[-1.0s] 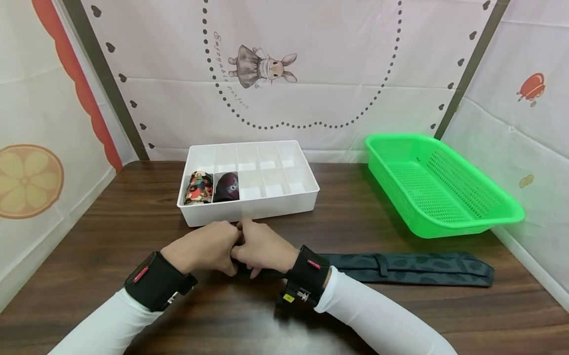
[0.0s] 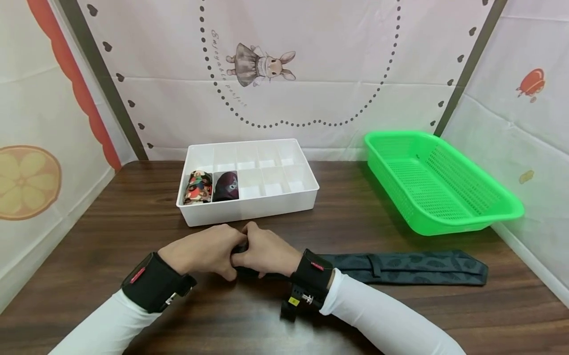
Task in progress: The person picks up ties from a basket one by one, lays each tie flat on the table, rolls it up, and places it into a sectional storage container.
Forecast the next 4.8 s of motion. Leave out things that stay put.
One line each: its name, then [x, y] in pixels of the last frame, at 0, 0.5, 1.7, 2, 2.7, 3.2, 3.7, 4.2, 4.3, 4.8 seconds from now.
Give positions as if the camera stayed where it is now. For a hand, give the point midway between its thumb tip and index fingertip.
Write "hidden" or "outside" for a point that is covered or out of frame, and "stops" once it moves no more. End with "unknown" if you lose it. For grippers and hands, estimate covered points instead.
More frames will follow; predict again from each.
dark green patterned tie: [366, 267] [371, 268] [365, 267] [368, 267] [359, 259] [366, 259] [371, 258] [363, 257] [363, 257] [377, 256]
left hand: [225, 265] [233, 266] [232, 265] [235, 264] [235, 265] [242, 262] [249, 261] [252, 261] [253, 261] [264, 258]
right hand: [226, 249] [233, 251] [234, 242] [236, 247] [233, 245] [244, 241] [248, 243] [254, 242] [254, 244] [263, 241]

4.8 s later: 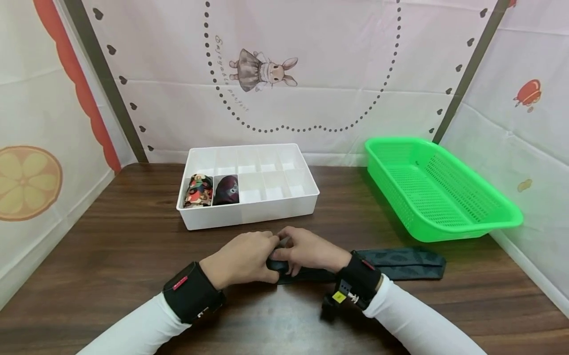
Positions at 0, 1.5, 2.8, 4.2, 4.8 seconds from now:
dark green patterned tie: [378, 261] [312, 281] [291, 279] [275, 254] [274, 257]

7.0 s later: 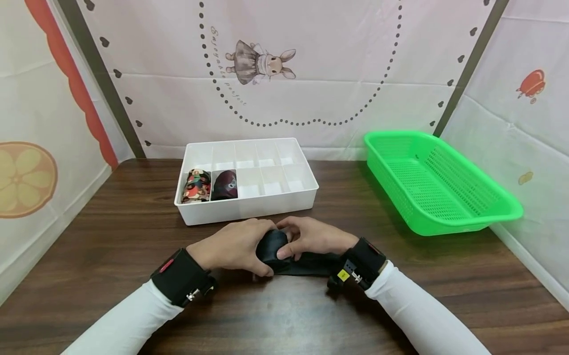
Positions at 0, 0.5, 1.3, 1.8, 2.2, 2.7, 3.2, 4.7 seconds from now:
dark green patterned tie: [273, 249] [280, 261] [278, 267] [280, 268] [278, 271] [279, 266] stops
left hand: [264, 253] [261, 259] [260, 264] [262, 264] [263, 269] [265, 264] [265, 261] [276, 252]
right hand: [265, 240] [260, 239] [261, 244] [266, 237] [266, 245] [269, 246] [268, 254] [279, 262]

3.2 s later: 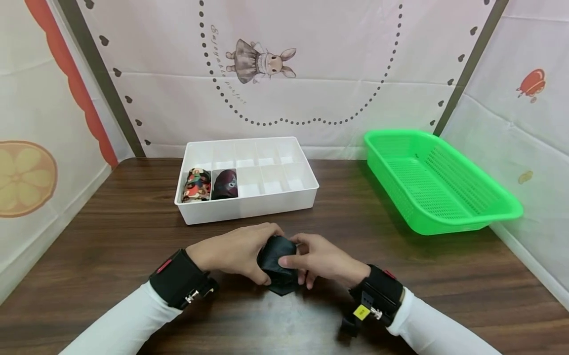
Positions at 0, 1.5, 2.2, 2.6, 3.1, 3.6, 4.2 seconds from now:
dark green patterned tie: [279, 264] [282, 267] [281, 247] [281, 236] [273, 185] [255, 165] hidden
left hand: [265, 260] [276, 251] [270, 235] [273, 226] [260, 185] [240, 164] unknown
right hand: [269, 253] [279, 261] [284, 253] [281, 242] [272, 198] [272, 173] unknown

